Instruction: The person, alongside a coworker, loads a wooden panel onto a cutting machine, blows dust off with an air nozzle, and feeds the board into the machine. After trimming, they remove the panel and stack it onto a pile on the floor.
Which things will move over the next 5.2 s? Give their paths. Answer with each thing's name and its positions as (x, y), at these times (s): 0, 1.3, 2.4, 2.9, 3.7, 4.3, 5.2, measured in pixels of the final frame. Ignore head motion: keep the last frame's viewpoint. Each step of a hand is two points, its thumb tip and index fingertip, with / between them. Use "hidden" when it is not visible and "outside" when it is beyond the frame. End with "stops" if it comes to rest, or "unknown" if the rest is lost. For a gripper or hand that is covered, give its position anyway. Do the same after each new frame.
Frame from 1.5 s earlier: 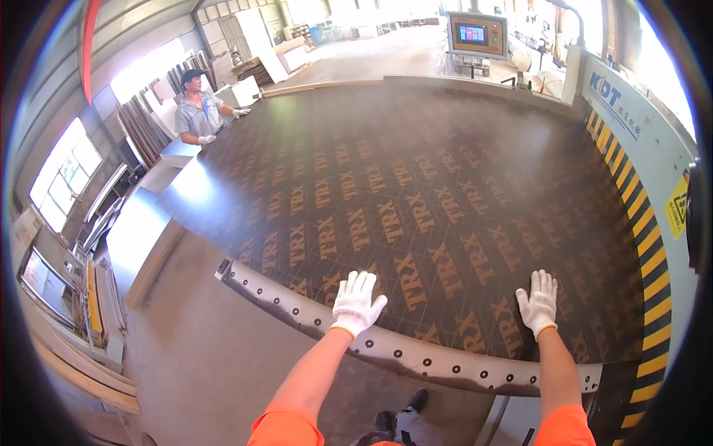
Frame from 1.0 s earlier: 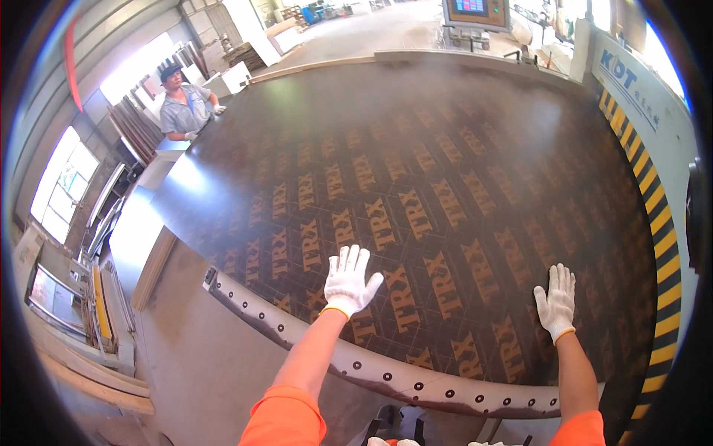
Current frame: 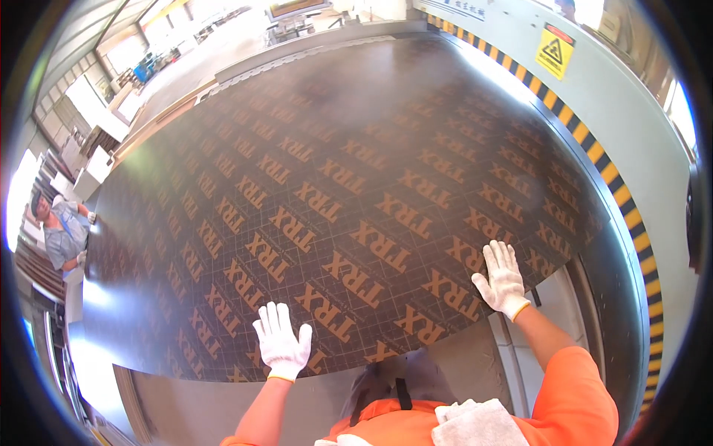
dark TRX-printed plywood panel: (312, 195) (321, 241) (359, 286) (361, 328) (263, 383) (270, 444) outside
left hand: (306, 328)/(279, 306) (211, 335)/(232, 339) (209, 260)/(218, 268) (206, 239)/(222, 245) (209, 312)/(217, 315) (207, 375)/(214, 367) (134, 354)/(132, 335)
right hand: (477, 276)/(491, 246) (432, 371)/(428, 370) (267, 406)/(271, 405) (216, 400)/(222, 401) outside/(227, 442) outside outside

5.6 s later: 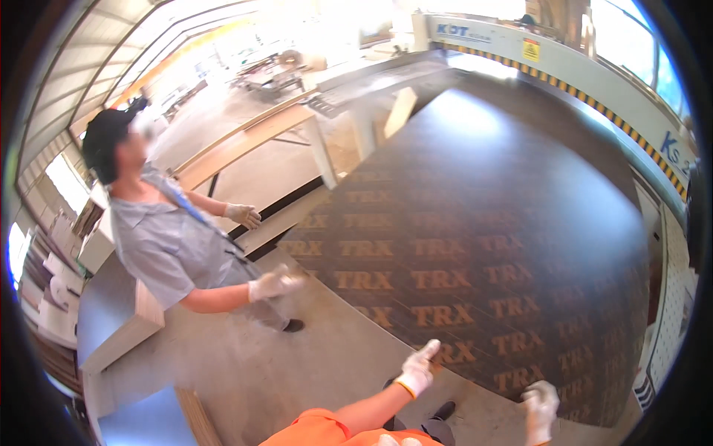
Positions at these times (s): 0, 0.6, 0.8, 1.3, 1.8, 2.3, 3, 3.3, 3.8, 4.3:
dark TRX-printed plywood panel: (490, 217) (514, 214) (546, 226) (585, 255) (510, 236) (499, 169) (490, 114) (495, 105) (508, 101) (509, 98)
left hand: (434, 343)/(435, 344) (459, 309)/(457, 310) (474, 315)/(471, 316) (527, 340)/(525, 338) (456, 400)/(441, 404) (544, 249)/(526, 235) (532, 160)/(518, 146) (539, 146)/(525, 134) (545, 141)/(534, 129) (551, 136)/(541, 125)
right hand: (536, 399)/(539, 392) (612, 372)/(610, 371) (625, 375)/(619, 374) (619, 382)/(613, 380) (584, 384)/(575, 386) (601, 274)/(598, 274) (565, 148)/(564, 148) (559, 124)/(558, 121) (556, 122)/(549, 113) (556, 121)/(548, 112)

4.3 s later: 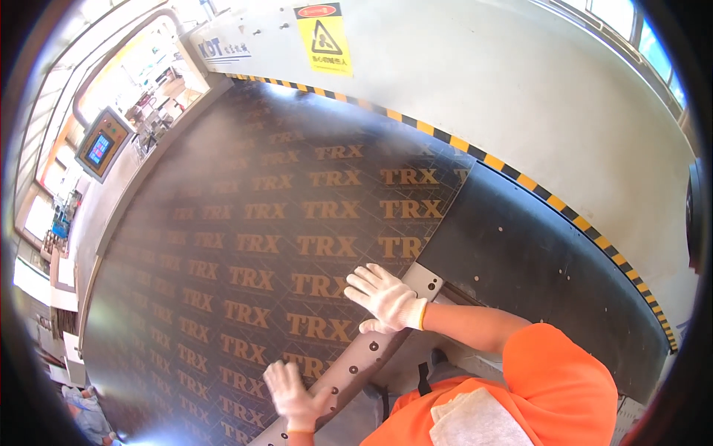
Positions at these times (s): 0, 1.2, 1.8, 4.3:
dark TRX-printed plywood panel: (251, 240) (150, 382) stops
left hand: (322, 388)/(290, 365) (332, 365)/(296, 350) (332, 364)/(298, 351) (334, 360)/(298, 343)
right hand: (363, 326)/(350, 287) (455, 22)/(452, 10) (196, 195)/(188, 184) unknown

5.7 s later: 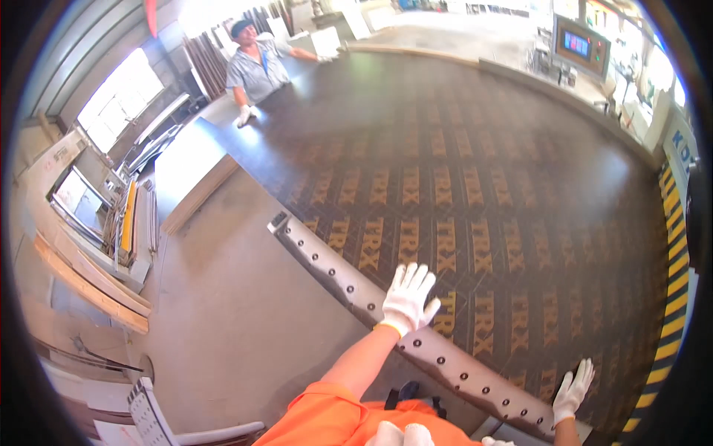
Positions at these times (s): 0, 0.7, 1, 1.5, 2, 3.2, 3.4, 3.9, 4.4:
dark TRX-printed plywood panel: (446, 184) (446, 184) (446, 184) (446, 184) (446, 184) (446, 184) (446, 184) (523, 207) (516, 213)
left hand: (436, 300)/(431, 275) (433, 301)/(428, 276) (430, 301)/(428, 278) (432, 300)/(429, 276) (436, 299)/(432, 274) (502, 376)/(501, 341) (515, 400)/(518, 367) (431, 434)/(418, 417) (425, 443)/(417, 437)
right hand: (572, 376)/(586, 363) (568, 378)/(582, 364) (567, 378)/(580, 366) (567, 379)/(580, 366) (572, 376)/(583, 364) (566, 374)/(580, 359) (559, 377)/(574, 360) (589, 380)/(599, 365) (598, 385)/(609, 370)

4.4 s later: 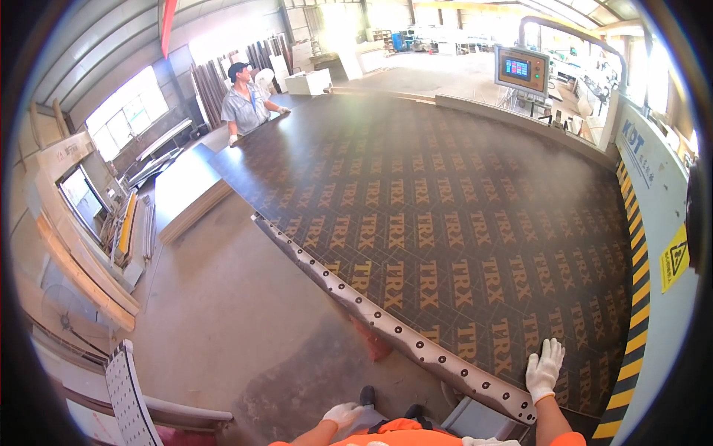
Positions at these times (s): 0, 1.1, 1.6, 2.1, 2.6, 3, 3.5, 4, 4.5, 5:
dark TRX-printed plywood panel: (418, 201) (474, 227) (529, 265) (432, 212) (305, 163) (275, 146) (283, 137) (279, 130) (274, 141) (280, 139)
left hand: (362, 410)/(358, 408) (500, 427)/(494, 422) (584, 403)/(582, 403) (480, 397)/(479, 401) (266, 334)/(262, 338) (232, 259)/(229, 271) (214, 233)/(212, 246) (212, 215)/(212, 233) (211, 248)/(212, 261) (214, 246)/(215, 263)
right hand: (535, 356)/(548, 342) (611, 370)/(618, 362) (613, 375)/(611, 370) (569, 295)/(566, 296) (476, 214)/(472, 216) (407, 183)/(404, 185) (376, 214)/(371, 218) (367, 196)/(361, 200) (382, 218)/(381, 226) (368, 216)/(362, 217)

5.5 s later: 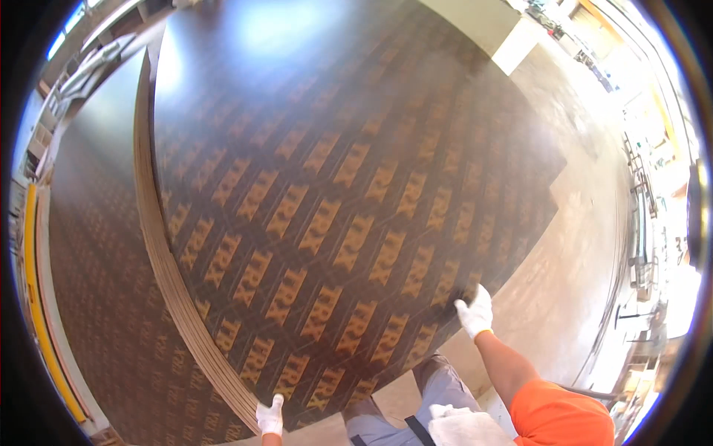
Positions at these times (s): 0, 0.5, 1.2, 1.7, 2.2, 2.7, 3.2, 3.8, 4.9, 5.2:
dark TRX-printed plywood panel: (329, 145) (317, 173) (332, 178) (371, 155) (305, 193) (296, 93) (296, 93) (296, 93) hidden hidden
right hand: (460, 302)/(479, 285) (412, 323)/(435, 307) (409, 320)/(434, 303) (406, 359)/(404, 367) (411, 381)/(404, 376) outside outside unknown

